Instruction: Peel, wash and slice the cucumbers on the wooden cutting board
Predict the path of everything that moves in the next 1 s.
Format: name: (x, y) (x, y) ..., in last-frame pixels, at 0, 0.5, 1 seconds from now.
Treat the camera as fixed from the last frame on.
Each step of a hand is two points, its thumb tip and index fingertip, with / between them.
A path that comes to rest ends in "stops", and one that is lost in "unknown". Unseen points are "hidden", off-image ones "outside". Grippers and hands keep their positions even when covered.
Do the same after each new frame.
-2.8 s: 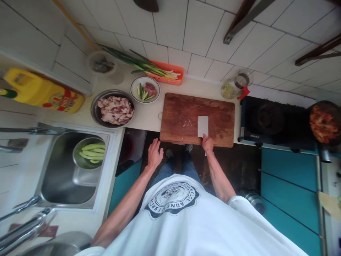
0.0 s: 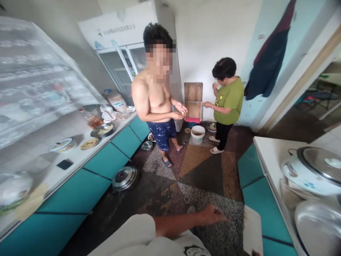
steel cleaver: hidden (233, 178) (219, 139)
left hand: (229, 220)/(225, 220) (215, 175)/(212, 177) (214, 145)/(213, 149)

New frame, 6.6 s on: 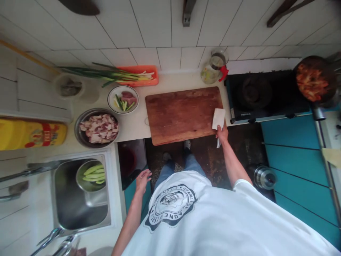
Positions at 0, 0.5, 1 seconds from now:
steel cleaver: (218, 120) (208, 117) (198, 114)
left hand: (149, 171)/(148, 170) (156, 170)/(156, 169) (153, 172)/(153, 170)

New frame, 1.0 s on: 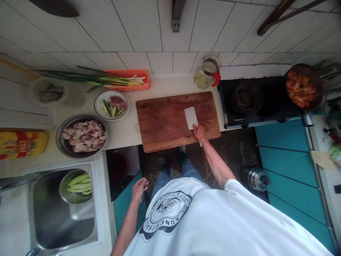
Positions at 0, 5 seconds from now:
steel cleaver: (191, 119) (208, 116)
right hand: (192, 124)/(195, 126) (208, 118)/(209, 123)

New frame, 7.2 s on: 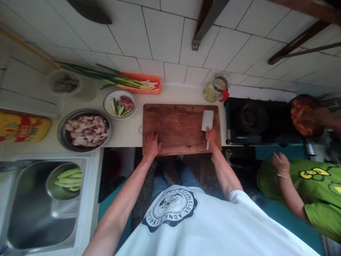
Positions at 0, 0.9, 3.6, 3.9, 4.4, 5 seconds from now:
steel cleaver: (207, 122) (201, 121) (136, 162) (182, 151) (215, 144) (178, 145)
left hand: (161, 142)/(159, 133) (160, 155)/(158, 148) unknown
right hand: (207, 126)/(208, 129) (200, 125)/(201, 129) (138, 173)/(150, 172) unknown

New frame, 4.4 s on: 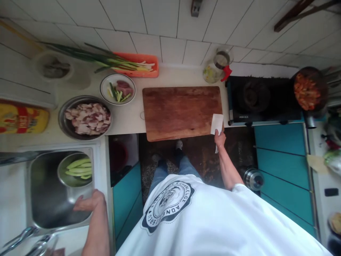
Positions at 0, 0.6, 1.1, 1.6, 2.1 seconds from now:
steel cleaver: (217, 125) (181, 129) (196, 127) (146, 140) (66, 198)
right hand: (216, 130)/(216, 132) (184, 135)/(185, 136) (196, 133)/(197, 135) (151, 144)/(155, 144) (75, 194)/(83, 192)

